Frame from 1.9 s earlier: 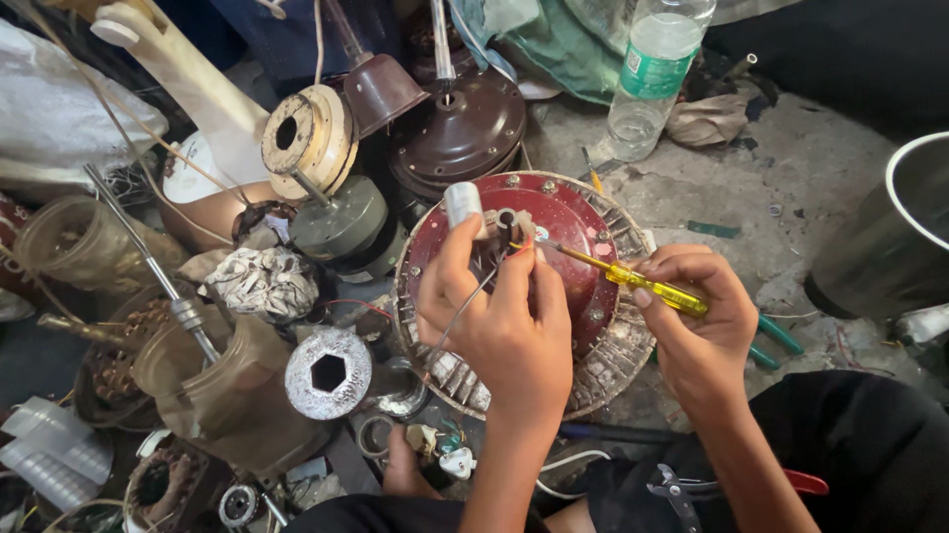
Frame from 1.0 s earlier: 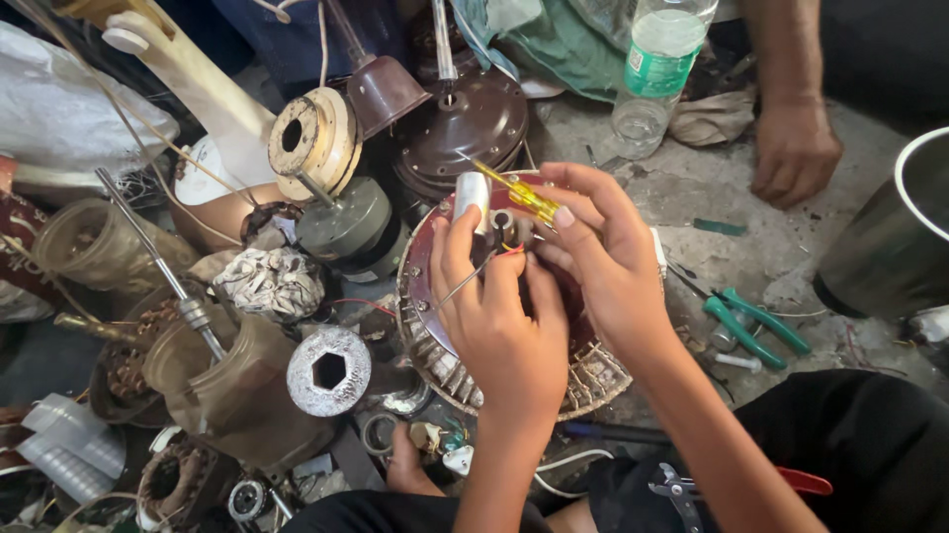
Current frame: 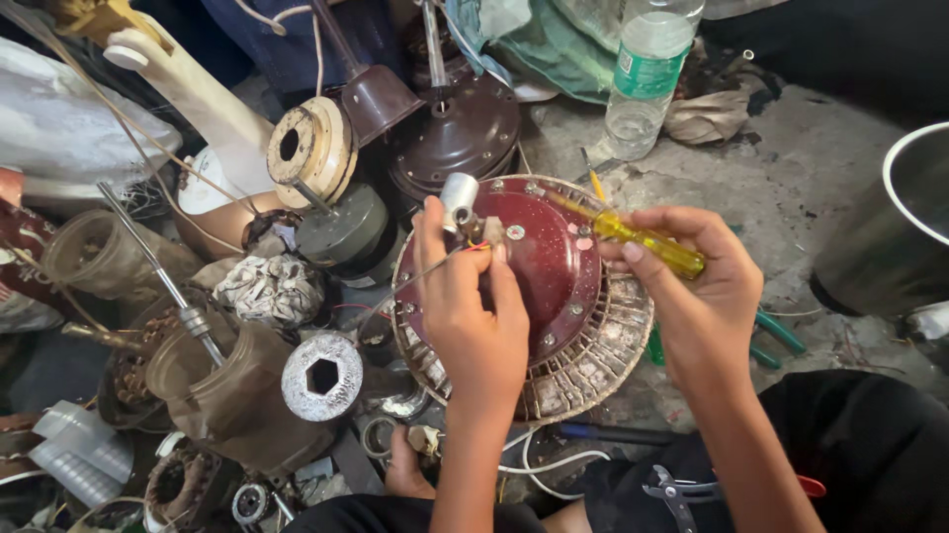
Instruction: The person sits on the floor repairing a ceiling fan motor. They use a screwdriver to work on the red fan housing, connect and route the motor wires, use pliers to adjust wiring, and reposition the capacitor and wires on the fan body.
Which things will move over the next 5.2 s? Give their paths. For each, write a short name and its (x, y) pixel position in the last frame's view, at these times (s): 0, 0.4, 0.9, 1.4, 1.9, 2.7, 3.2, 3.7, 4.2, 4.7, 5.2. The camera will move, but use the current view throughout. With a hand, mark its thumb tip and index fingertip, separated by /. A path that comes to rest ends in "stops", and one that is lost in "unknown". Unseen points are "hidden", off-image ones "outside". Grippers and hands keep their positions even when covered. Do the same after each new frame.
yellow-handled screwdriver: (623, 232) (623, 272) (609, 285) (608, 287) (619, 251) (613, 256) (614, 260) (613, 259) (601, 265) (616, 267) (611, 291)
silver capacitor with wires: (458, 197) (473, 190) (482, 191) (483, 191) (478, 191) (475, 194) (478, 195) (474, 197) (466, 196) (476, 196) (465, 208)
left hand: (502, 254)/(491, 255) (508, 252)/(494, 258) (516, 255)/(501, 263) (517, 254)/(502, 262) (514, 255)/(500, 266) (516, 253)/(502, 264) (521, 251)/(504, 264) (518, 254)/(504, 266) (507, 254)/(494, 261) (517, 254)/(500, 261) (520, 309)/(492, 277)
right hand: (633, 250)/(647, 214) (632, 286)/(666, 249) (615, 309)/(633, 287) (612, 306)/(627, 286) (635, 251)/(663, 210) (625, 267)/(637, 230) (634, 257)/(647, 227) (632, 267)/(645, 232) (617, 278)/(627, 246) (634, 249)/(654, 219) (630, 308)/(622, 307)

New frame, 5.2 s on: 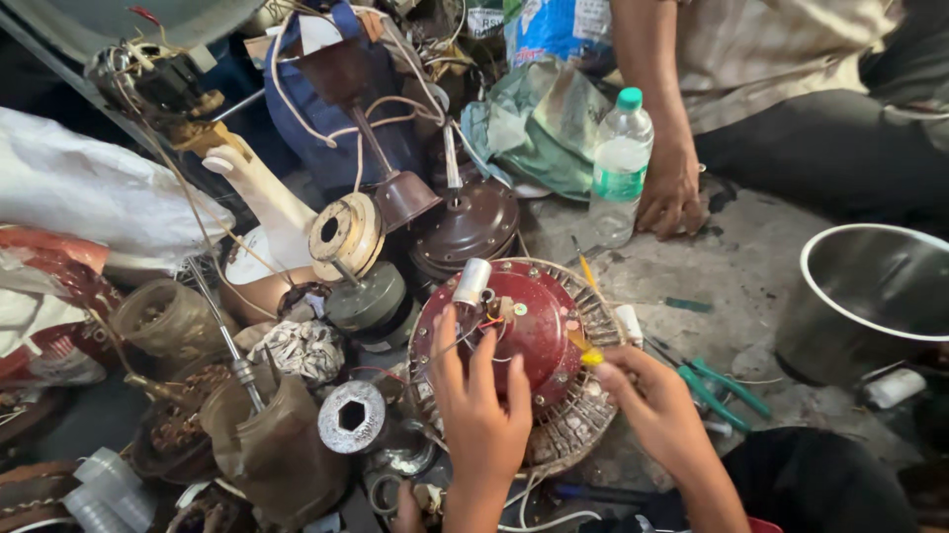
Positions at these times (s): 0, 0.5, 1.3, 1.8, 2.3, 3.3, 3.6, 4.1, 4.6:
yellow-handled screwdriver: (587, 351) (479, 241) (484, 256) (521, 381) (513, 384) hidden hidden hidden hidden
silver capacitor with wires: (472, 281) (464, 284) (453, 315) (457, 308) (434, 329) (430, 340) (428, 337) (432, 325) (442, 322)
red ceiling fan motor: (501, 335) (489, 354) (494, 349) (498, 337) stops
left hand: (511, 358)/(490, 332) (458, 339)/(449, 309) (449, 350)/(447, 317) (462, 357)/(444, 333) (462, 404)/(467, 382) (475, 424)/(470, 408) (477, 423)/(467, 402) (462, 386)/(461, 371) (477, 359)/(491, 345)
right hand: (602, 364)/(598, 365) (472, 262)/(469, 249) (468, 269)/(461, 252) (503, 402)/(502, 377) (502, 398)/(514, 389) (466, 424)/(463, 410) (511, 407)/(510, 378) (498, 375)/(475, 352) (502, 385)/(476, 361)

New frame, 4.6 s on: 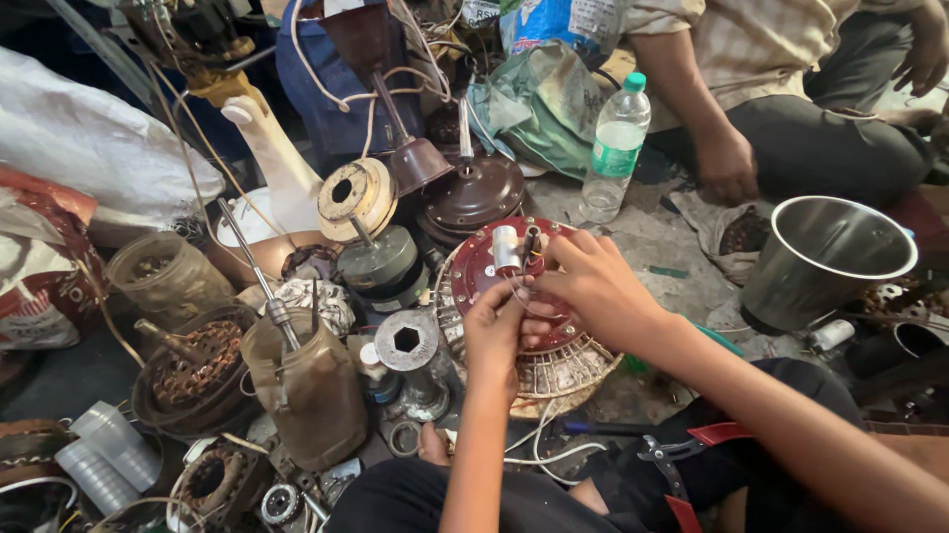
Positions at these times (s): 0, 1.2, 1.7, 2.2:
left hand: (521, 291)/(531, 280) (566, 346)/(578, 314) (570, 332)/(571, 312) (576, 329)/(583, 298)
right hand: (555, 303)/(533, 283) (587, 329)/(590, 319) (610, 343)/(612, 331) (603, 361)/(606, 354)

